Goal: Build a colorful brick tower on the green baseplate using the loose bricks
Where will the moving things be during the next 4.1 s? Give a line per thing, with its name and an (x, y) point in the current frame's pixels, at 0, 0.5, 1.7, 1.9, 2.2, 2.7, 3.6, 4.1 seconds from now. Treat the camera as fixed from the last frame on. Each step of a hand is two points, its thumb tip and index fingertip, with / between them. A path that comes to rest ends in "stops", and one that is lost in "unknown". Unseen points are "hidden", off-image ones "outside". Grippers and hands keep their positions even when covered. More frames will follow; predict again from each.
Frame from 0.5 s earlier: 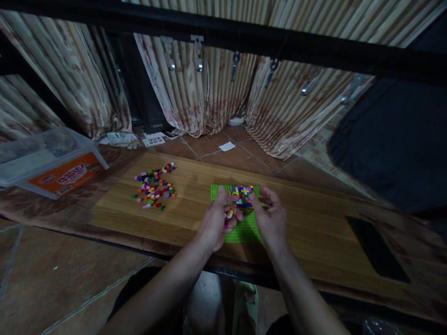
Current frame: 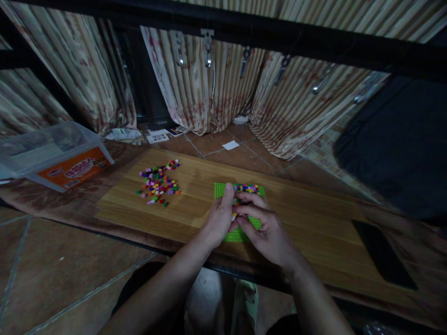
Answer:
left hand: (231, 184)/(247, 204) (250, 197)/(244, 214) (235, 195)/(236, 204) (234, 195)/(236, 205) (234, 195)/(236, 205) (233, 195)/(236, 205) (234, 195)/(235, 206) (237, 196)/(237, 205)
right hand: (241, 218)/(229, 212) (250, 207)/(245, 207) (249, 198)/(245, 194) (246, 198)/(244, 197) (246, 197)/(247, 195) (248, 198)/(246, 198) (257, 194)/(253, 192) (246, 195)/(250, 190)

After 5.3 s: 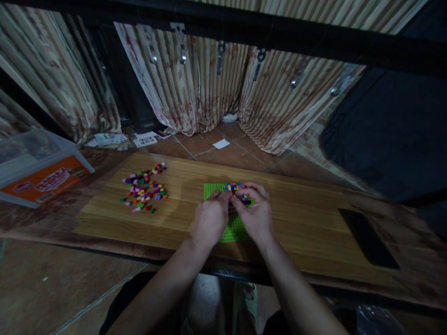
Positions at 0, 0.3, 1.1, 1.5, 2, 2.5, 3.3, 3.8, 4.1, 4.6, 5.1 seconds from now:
left hand: (227, 200)/(232, 197) (229, 199)/(234, 193) (224, 198)/(227, 204) (224, 199)/(227, 206) (223, 199)/(228, 205) (206, 186)/(214, 187) (199, 179)/(220, 183) (212, 188)/(217, 190) (225, 196)/(222, 197) (231, 196)/(227, 200) (230, 197)/(228, 199)
right hand: (234, 197)/(236, 195) (237, 196)/(237, 194) (235, 195)/(236, 194) (232, 195)/(235, 192) (230, 195)/(234, 193) (251, 188)/(248, 188) (227, 202)/(221, 193) (244, 192)/(241, 191) (236, 197)/(232, 195) (235, 198)/(231, 197) (234, 196)/(230, 200)

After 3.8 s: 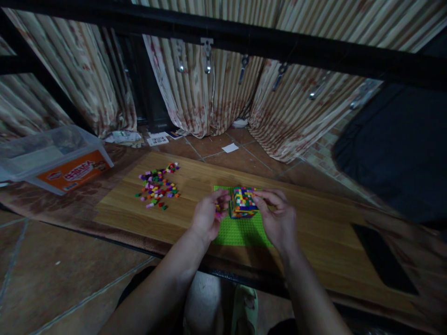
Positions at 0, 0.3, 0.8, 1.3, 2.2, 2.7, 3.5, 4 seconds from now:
left hand: (224, 191)/(228, 193) (236, 199)/(233, 200) (242, 200)/(237, 203) (240, 200)/(239, 203) (238, 202)/(240, 203) (237, 203)/(241, 203) (238, 195)/(235, 199) (206, 171)/(226, 173)
right hand: (256, 197)/(252, 195) (247, 201)/(242, 199) (246, 202)/(241, 200) (245, 199)/(240, 204) (247, 203)/(241, 209) (243, 200)/(243, 205) (247, 194)/(248, 197) (231, 204)/(225, 199)

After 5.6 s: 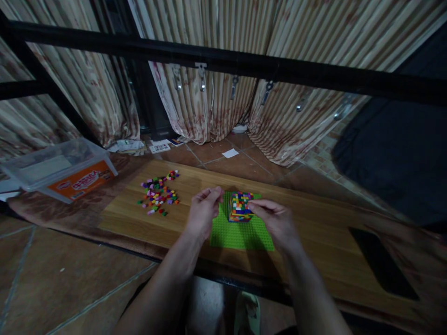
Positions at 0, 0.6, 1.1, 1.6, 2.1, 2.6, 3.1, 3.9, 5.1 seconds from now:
small orange brick: (247, 206) (239, 207) (238, 207) (239, 208) hidden hidden hidden hidden hidden
small pink brick: hidden hidden hidden (232, 204) (238, 205) (240, 204) (242, 205) (238, 205) hidden
left hand: (226, 188)/(224, 195) (228, 193)/(227, 199) (230, 203)/(232, 206) (234, 207)/(236, 207) (241, 209)/(243, 209) (241, 208)/(243, 208) (245, 202)/(243, 211) (237, 206)/(236, 210) (219, 187)/(224, 197)
right hand: (249, 205)/(249, 203) (241, 206)/(241, 206) (241, 205)/(239, 207) (243, 209)/(238, 207) (254, 206)/(250, 202) (255, 206)/(250, 202) (246, 208)/(241, 205) (243, 209)/(237, 204) (255, 205)/(249, 199)

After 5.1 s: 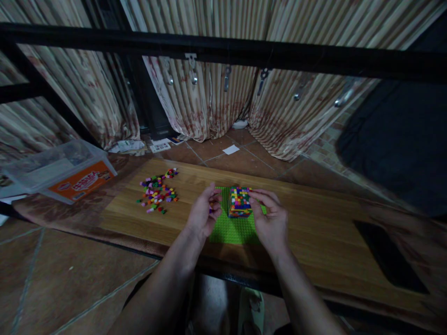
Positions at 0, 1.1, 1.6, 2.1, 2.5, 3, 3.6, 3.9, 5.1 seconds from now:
small yellow brick: hidden (247, 198) (235, 205) (234, 205) (234, 203) hidden hidden hidden hidden
small purple brick: (211, 211) hidden hidden hidden hidden hidden hidden hidden (243, 200)
left hand: (217, 183)/(222, 193) (229, 198)/(227, 202) (231, 203)/(234, 206) (231, 204)/(235, 206) (230, 200)/(233, 207) (235, 199)/(234, 206) (238, 199)/(235, 205) (239, 200)/(234, 203) (241, 200)/(237, 200)
right hand: (253, 200)/(248, 195) (249, 202)/(246, 198) (237, 209)/(234, 205) (236, 208)/(234, 205) (236, 207)/(235, 204) (237, 207)/(236, 204) (252, 202)/(247, 194) (252, 202)/(246, 195) (244, 206)/(239, 203)

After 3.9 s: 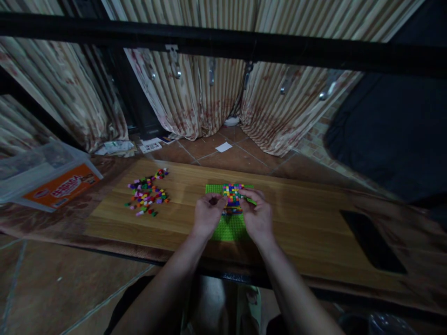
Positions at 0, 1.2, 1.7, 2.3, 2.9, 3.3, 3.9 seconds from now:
left hand: (229, 198)/(225, 201) (231, 198)/(227, 198) (233, 201)/(234, 212) (223, 197)/(226, 202) (227, 203)/(230, 205) (229, 204)/(232, 206) (231, 205)/(233, 204)
right hand: (242, 199)/(237, 192) (233, 203)/(229, 201) (236, 206)/(229, 206) (243, 204)/(240, 201) (237, 204)/(235, 202) (239, 206)/(233, 204) (240, 207)/(232, 203)

